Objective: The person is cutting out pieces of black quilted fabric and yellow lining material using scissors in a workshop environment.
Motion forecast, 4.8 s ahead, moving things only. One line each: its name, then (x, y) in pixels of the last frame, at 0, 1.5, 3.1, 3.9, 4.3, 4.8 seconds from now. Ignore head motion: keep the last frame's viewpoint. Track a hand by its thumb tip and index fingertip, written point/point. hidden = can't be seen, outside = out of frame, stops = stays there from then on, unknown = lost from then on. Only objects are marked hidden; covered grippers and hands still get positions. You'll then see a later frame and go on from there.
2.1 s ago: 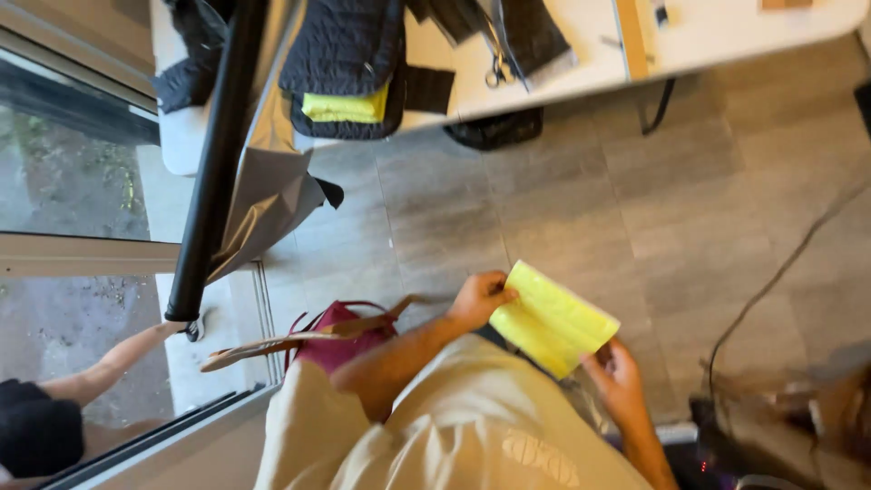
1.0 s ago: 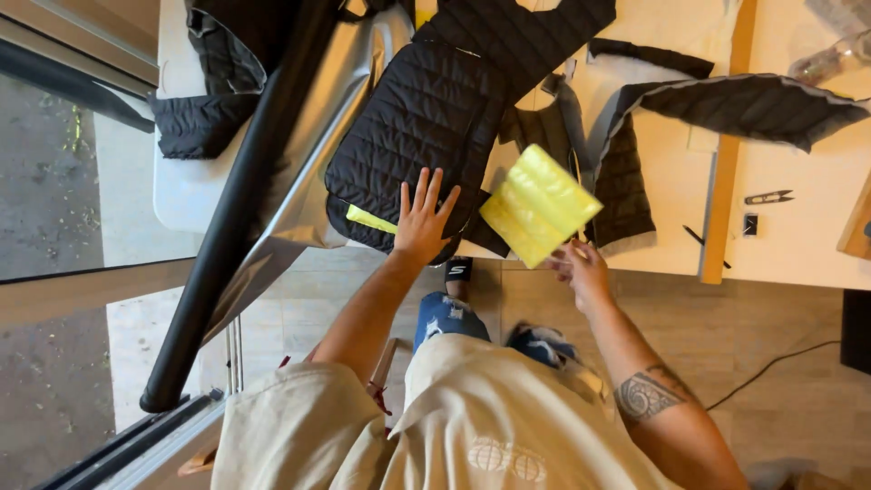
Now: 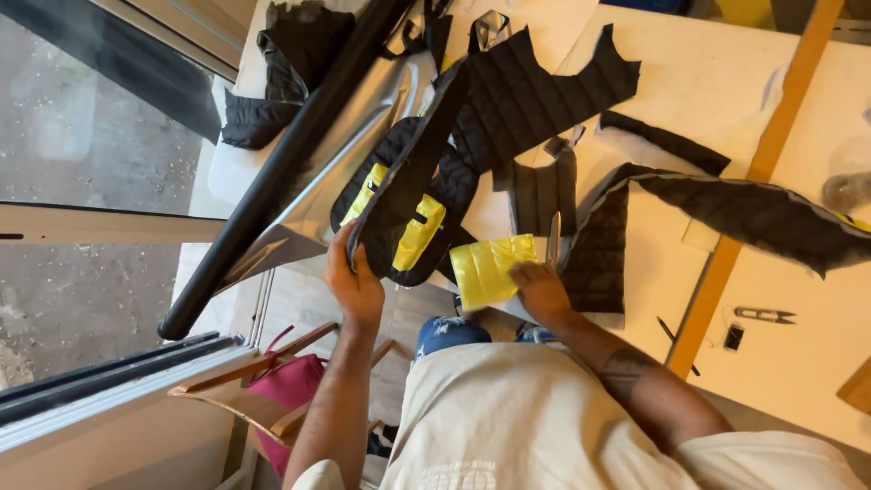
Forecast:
small yellow quilted square: (493, 271) (530, 183) stops
rounded black quilted panel: (412, 170) (673, 198) hidden hidden hidden hidden
metal tailor scissors: (553, 248) (560, 269) (377, 196) (335, 303) (272, 350) (235, 409)
long roll of black fabric: (306, 136) (306, 136) (306, 136) (337, 168) (340, 167) (366, 177)
left hand: (355, 241)/(354, 222) (470, 360)/(459, 336) (241, 434)/(259, 430) (178, 317)/(193, 280) (168, 309)/(195, 274) (208, 337)/(223, 311)
right hand: (518, 282)/(509, 268) (546, 286)/(564, 272) (346, 209)/(350, 212) (309, 308)/(314, 314) (245, 353)/(240, 360) (215, 405)/(207, 411)

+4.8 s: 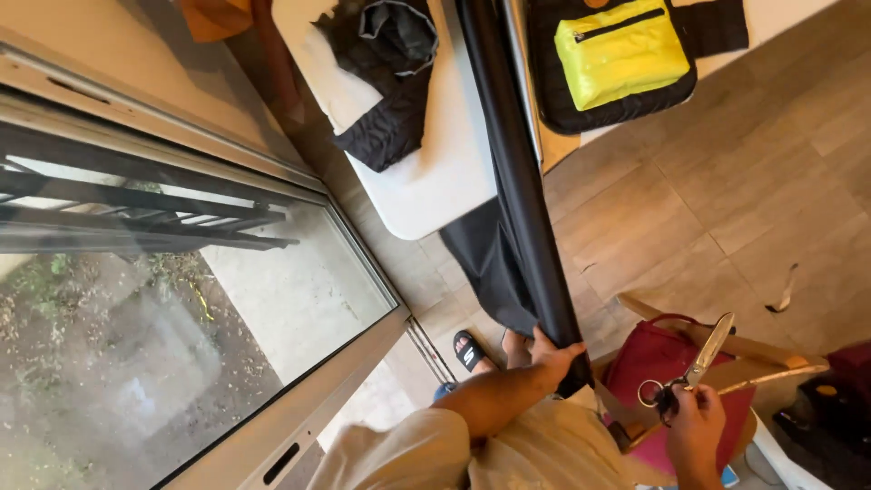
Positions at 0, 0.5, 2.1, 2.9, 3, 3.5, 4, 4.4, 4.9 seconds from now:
metal tailor scissors: (689, 378) (637, 290) (363, 167) (317, 72) (309, 63) (320, 75) (355, 111) (359, 117) (379, 113)
long roll of black fabric: (506, 122) (526, 103) stops
left hand: (584, 344)/(544, 328) (509, 320)/(501, 309) outside outside outside outside outside outside (236, 4)/(244, 21)
right hand: (679, 388)/(681, 401) (618, 300)/(625, 307) (365, 180)/(357, 182) (300, 88)/(302, 88) (291, 80)/(295, 82) (299, 102)/(311, 102) (329, 127)/(345, 134) (337, 133)/(354, 138) (359, 135)/(370, 137)

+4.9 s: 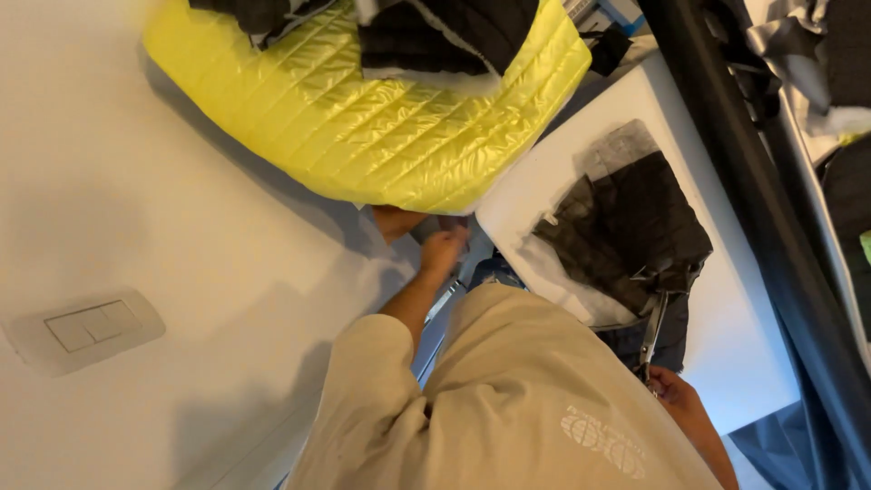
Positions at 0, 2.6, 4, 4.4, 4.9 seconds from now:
metal tailor scissors: (649, 347) (500, 158) (625, 271) (583, 218) (560, 226)
large yellow quilted fabric sheet: (374, 122) hidden (223, 37) (283, 113) (298, 124)
curved black quilted fabric scrap: (633, 245) (513, 107) (701, 236) stops
right hand: (642, 386)/(637, 369) (482, 173)/(512, 159) (595, 290)/(603, 291) (559, 245)/(571, 238) (540, 255)/(550, 244)

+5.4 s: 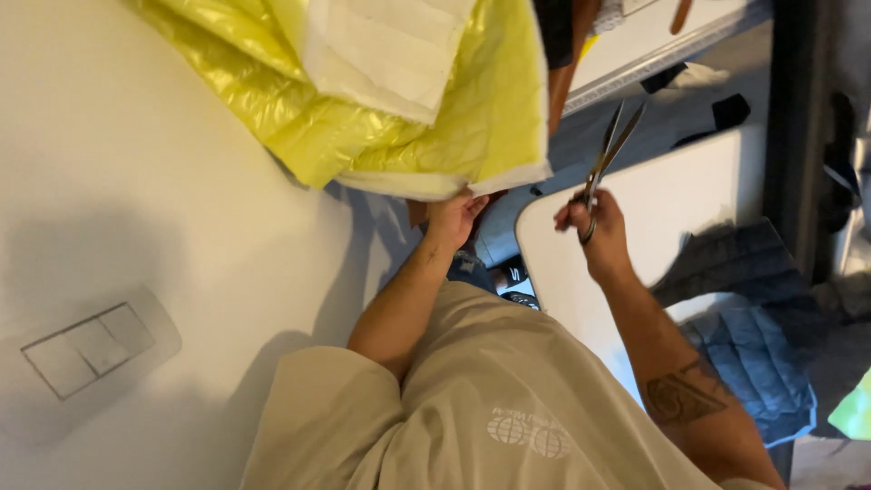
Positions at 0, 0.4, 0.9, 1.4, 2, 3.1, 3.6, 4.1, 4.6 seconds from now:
metal tailor scissors: (593, 180) (584, 135) (590, 120) (598, 152) (589, 168) (649, 287) (669, 291) (648, 280) (605, 265)
large yellow quilted fabric sheet: (381, 95) (394, 97) (399, 103) (409, 122) (413, 130) (346, 130) (430, 152) (505, 171) (439, 175)
left hand: (475, 186)/(464, 171) (455, 186)/(462, 186) (443, 195)/(442, 172) (451, 210)/(435, 217) (536, 202)/(523, 193) (413, 139)/(401, 123) unknown
right hand: (573, 203)/(575, 194) (555, 159)/(573, 144) (563, 141)/(584, 126) (568, 184)/(586, 168) (563, 197)/(578, 182) (627, 300)/(630, 302) (647, 304)/(652, 305) (632, 300)/(637, 303) (600, 296)/(605, 284)

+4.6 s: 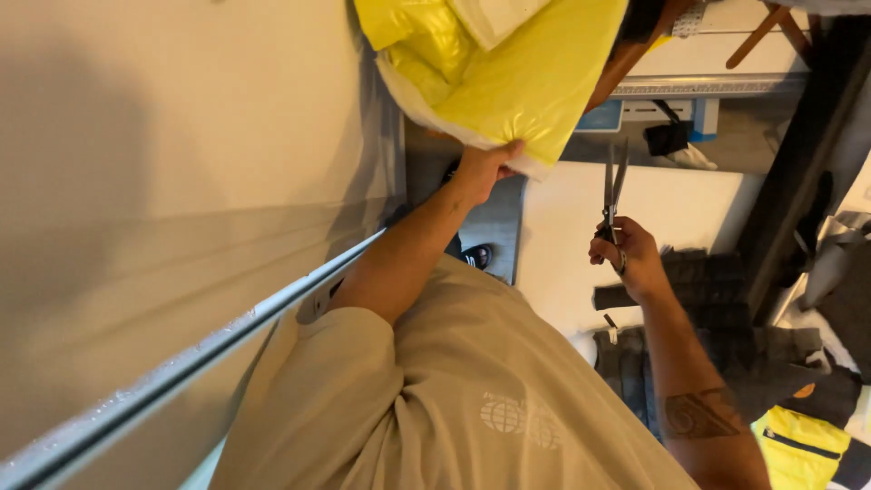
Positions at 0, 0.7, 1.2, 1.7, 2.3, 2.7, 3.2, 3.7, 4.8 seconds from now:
metal tailor scissors: (608, 214) (660, 179) (633, 163) (610, 167) (604, 159) (604, 163) (608, 166) (579, 156) (551, 154)
large yellow quilted fabric sheet: (490, 68) (499, 98) (503, 106) (499, 107) (505, 108) (504, 112) (506, 115) (507, 114) (521, 115)
left hand: (522, 144)/(510, 125) (536, 179)/(532, 169) (535, 180)/(529, 172) (537, 179)/(528, 168) (537, 180)/(529, 167) (538, 182)/(531, 169) (537, 183)/(529, 170) (538, 183)/(530, 168) (554, 205)/(545, 187)
right hand: (592, 241)/(599, 234) (671, 210)/(667, 198) (647, 189)/(646, 180) (627, 192)/(631, 187) (620, 181)/(631, 178) (622, 185)/(627, 178) (629, 183)/(640, 186) (599, 177)/(617, 175) (568, 174)/(584, 168)

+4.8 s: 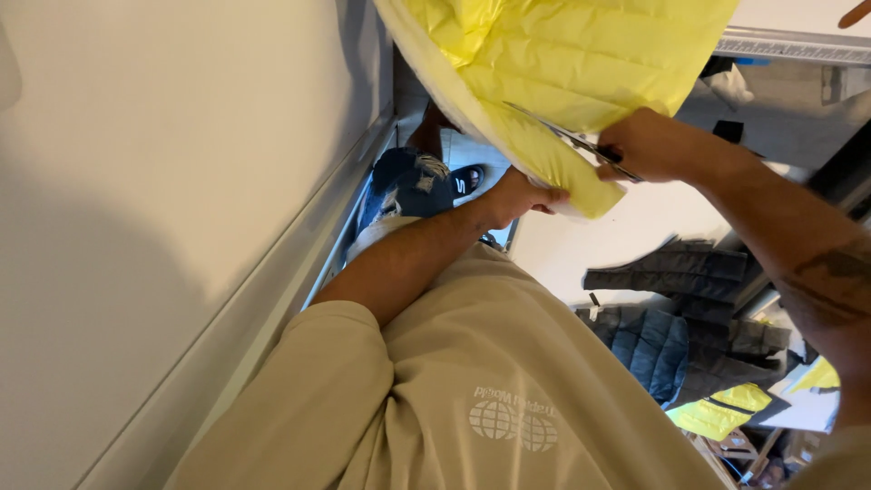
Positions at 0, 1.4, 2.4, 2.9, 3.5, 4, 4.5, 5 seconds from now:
metal tailor scissors: (578, 142) (552, 122) (568, 135) (597, 127) (632, 138) (552, 92) (561, 97) (550, 94)
large yellow quilted fabric sheet: (551, 68) (556, 46) (553, 56) outside (573, 28) (554, 16) (553, 28) (548, 25)
left hand: (567, 199)/(561, 165) (481, 102)/(452, 88) (459, 89)/(427, 68) outside (473, 49)/outside (493, 77)/(424, 20) (499, 83)/(434, 33) (514, 101)/(459, 60)
right hand: (593, 175)/(614, 167) (573, 161)/(594, 152) (583, 168)/(592, 157) (605, 174)/(600, 156) (660, 188)/(648, 172) (576, 138)/(583, 126) (583, 130)/(588, 126) (579, 126)/(595, 119)

